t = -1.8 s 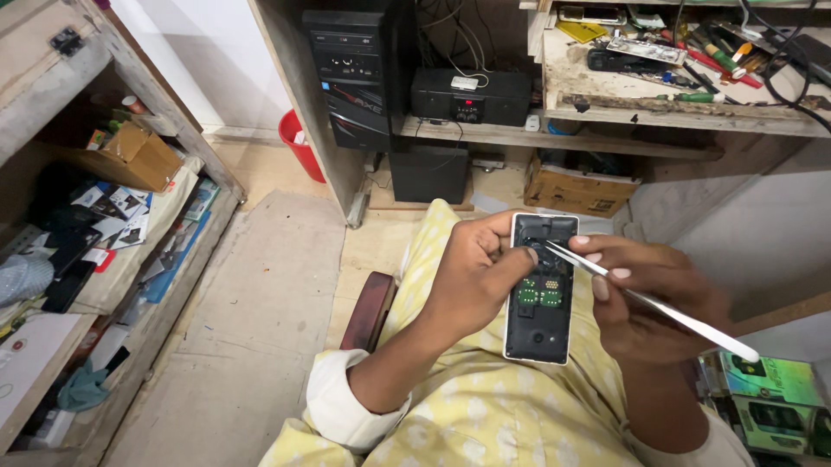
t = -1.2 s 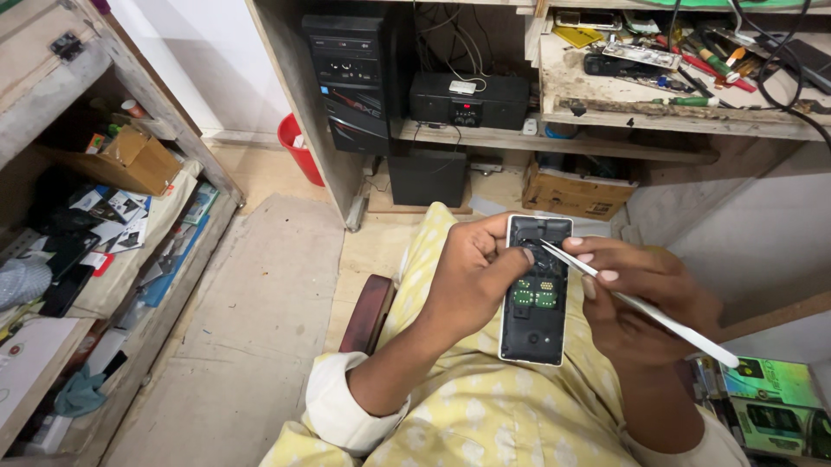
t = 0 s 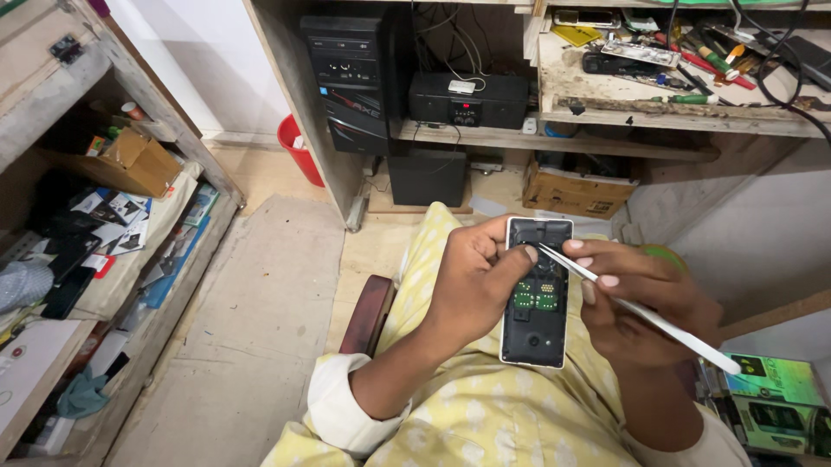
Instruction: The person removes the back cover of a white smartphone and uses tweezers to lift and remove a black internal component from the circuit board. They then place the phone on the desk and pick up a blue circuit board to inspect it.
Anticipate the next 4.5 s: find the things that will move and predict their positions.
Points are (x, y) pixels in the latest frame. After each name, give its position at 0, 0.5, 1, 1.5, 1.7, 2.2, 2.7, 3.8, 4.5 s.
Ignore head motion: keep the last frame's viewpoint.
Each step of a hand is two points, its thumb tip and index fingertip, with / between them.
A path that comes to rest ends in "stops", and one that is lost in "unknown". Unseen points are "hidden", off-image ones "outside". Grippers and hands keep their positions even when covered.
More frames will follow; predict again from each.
silver metal tweezers: (638, 309) (627, 310) (630, 307) (627, 309) (621, 309) (634, 314) (621, 322) (642, 323) (679, 312)
right hand: (594, 279)/(613, 271) (576, 275)/(597, 272) (584, 279)/(604, 270) (579, 274)/(597, 271) (575, 278)/(595, 275) (592, 284)/(612, 277) (571, 280)/(600, 281) (594, 278)/(623, 276) (608, 274)/(669, 274)

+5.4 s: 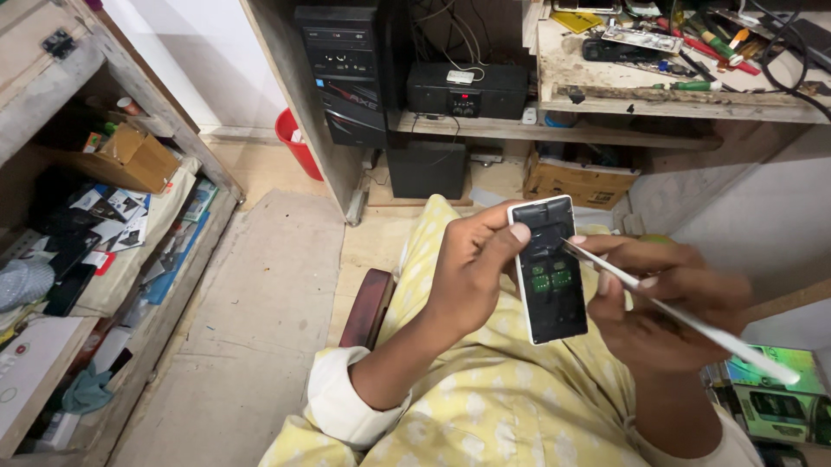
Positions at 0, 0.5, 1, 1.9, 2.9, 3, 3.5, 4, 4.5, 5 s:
white phone with open back: (548, 270) (552, 281) (547, 289) (543, 290) (533, 293) stops
silver metal tweezers: (675, 310) (673, 308) (642, 296) (640, 300) (630, 303) (633, 305) (635, 308) (632, 306) (637, 306) (639, 304)
left hand: (525, 228)/(553, 213) (520, 217)/(550, 233) (522, 220)/(550, 239) (526, 221)/(541, 248) stops
right hand: (601, 266)/(658, 268) (618, 272)/(654, 270) (590, 262)/(612, 257) (582, 265)/(606, 266) (574, 259)/(598, 265) (576, 264)/(599, 268) (576, 267)/(599, 274) (576, 263)/(599, 273) (577, 271)/(599, 276) (578, 273)/(597, 277)

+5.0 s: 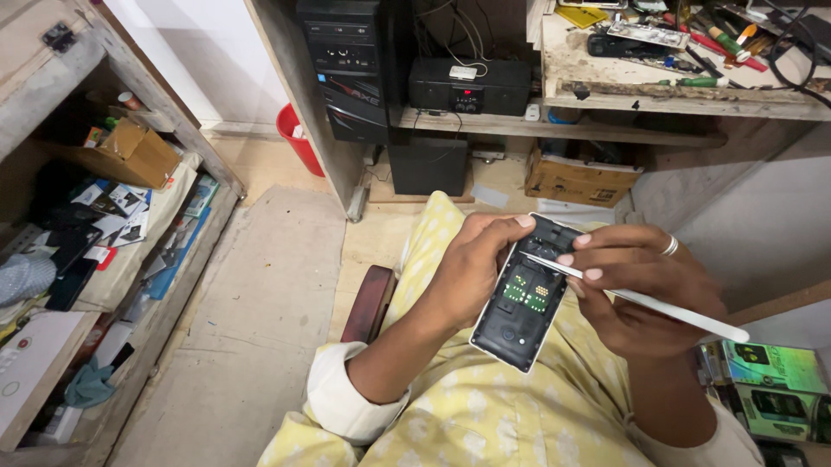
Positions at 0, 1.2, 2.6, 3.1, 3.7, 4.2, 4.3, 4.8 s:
silver metal tweezers: (634, 297) (638, 288) (639, 286) (636, 287) (646, 283) (636, 284) (634, 283) (631, 290)
right hand: (574, 266)/(592, 270) (573, 263)/(596, 267) (579, 257)/(599, 259) (574, 258)/(596, 261) (587, 260)/(606, 256) (575, 261)/(595, 260) stops

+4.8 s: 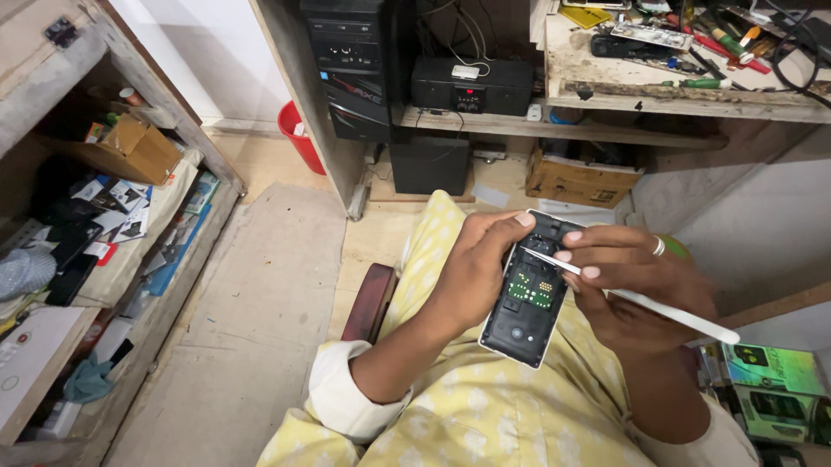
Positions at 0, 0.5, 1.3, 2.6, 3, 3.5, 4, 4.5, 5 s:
white phone with open back: (531, 288) (533, 287) (535, 284) (548, 278) (551, 280) stops
silver metal tweezers: (628, 294) (634, 291) (641, 283) (673, 247) (671, 247) (670, 240) (669, 238) (662, 235) (665, 231)
left hand: (522, 218)/(542, 240) (526, 217)/(540, 251) (525, 217)/(544, 245) (548, 232)/(569, 231) (553, 237)/(573, 231) (561, 244)/(579, 233) (565, 241)/(582, 231) (561, 236)/(577, 228) (557, 230)/(575, 228)
right hand: (571, 264)/(592, 265) (577, 262)/(597, 263) (580, 267)/(598, 268) (610, 254)/(650, 248) (604, 255)/(645, 249) (605, 252)/(643, 242) (599, 253)/(636, 244) (597, 250)/(632, 235) (607, 243)/(643, 225)

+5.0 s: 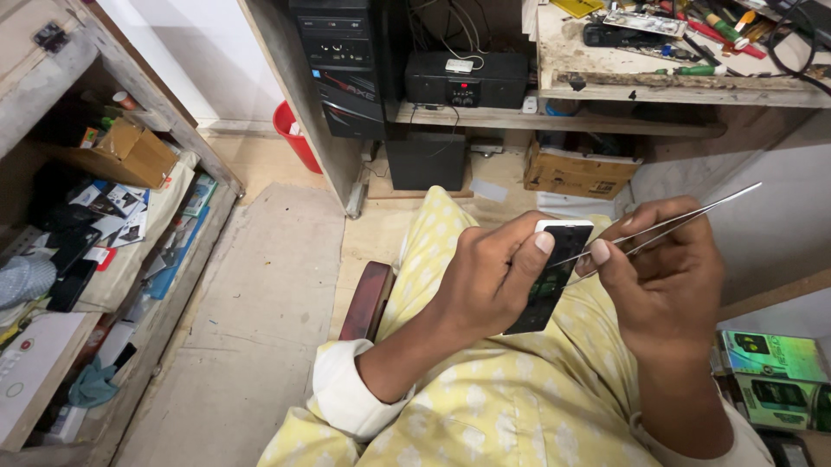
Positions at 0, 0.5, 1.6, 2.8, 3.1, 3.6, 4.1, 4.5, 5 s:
white phone with open back: (548, 278) (545, 278) (548, 270) (562, 228) (559, 223) (561, 224) (564, 227) (564, 231) (560, 238)
silver metal tweezers: (656, 230) (660, 229) (682, 253) (645, 289) (623, 296) (626, 294) (633, 288) (636, 284) (636, 277)
left hand: (549, 233)/(567, 229) (542, 229)/(563, 227) (548, 233)/(559, 221) (522, 200)/(545, 171) (526, 203)/(543, 164) (528, 205)/(545, 166) (528, 205)/(551, 176) (529, 205)/(553, 181) (520, 201)/(553, 188)
right hand: (600, 243)/(634, 225) (605, 241)/(638, 227) (601, 249)/(638, 239) (591, 240)/(614, 234) (581, 236)/(602, 233) (577, 238)/(599, 232) (581, 241)/(604, 234) (594, 235)/(605, 224) (594, 234)/(602, 223)

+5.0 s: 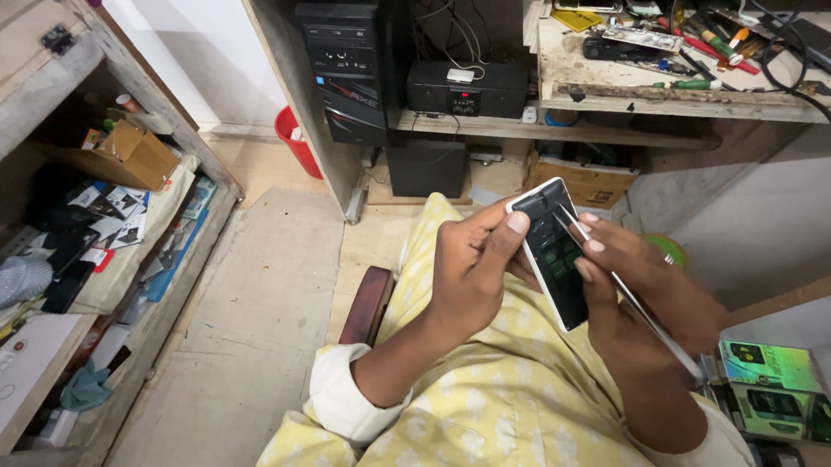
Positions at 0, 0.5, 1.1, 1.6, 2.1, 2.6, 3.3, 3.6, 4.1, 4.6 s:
white phone with open back: (554, 253) (554, 258) (555, 265) (556, 272) (556, 276) (554, 275) (552, 274) (550, 273) (555, 263) (564, 259)
silver metal tweezers: (627, 293) (619, 296) (627, 279) (620, 281) (628, 292) (627, 297) (625, 300) (627, 298) (620, 252) (615, 217)
left hand: (517, 216)/(549, 203) (515, 212)/(551, 210) (514, 208)/(548, 227) (516, 209)/(550, 230) (516, 213)/(553, 230) (515, 210)/(544, 238) (515, 210)/(544, 238) (517, 212)/(548, 229) (527, 211)/(561, 213) (544, 227)/(563, 222)
right hand: (587, 250)/(595, 240) (569, 255)/(579, 245) (577, 253)/(583, 235) (569, 244)/(578, 236) (577, 250)/(587, 242) (579, 252)/(587, 246) (582, 247)/(583, 240) (583, 250)/(587, 245) (715, 245)/(683, 239) (572, 241)/(586, 226)

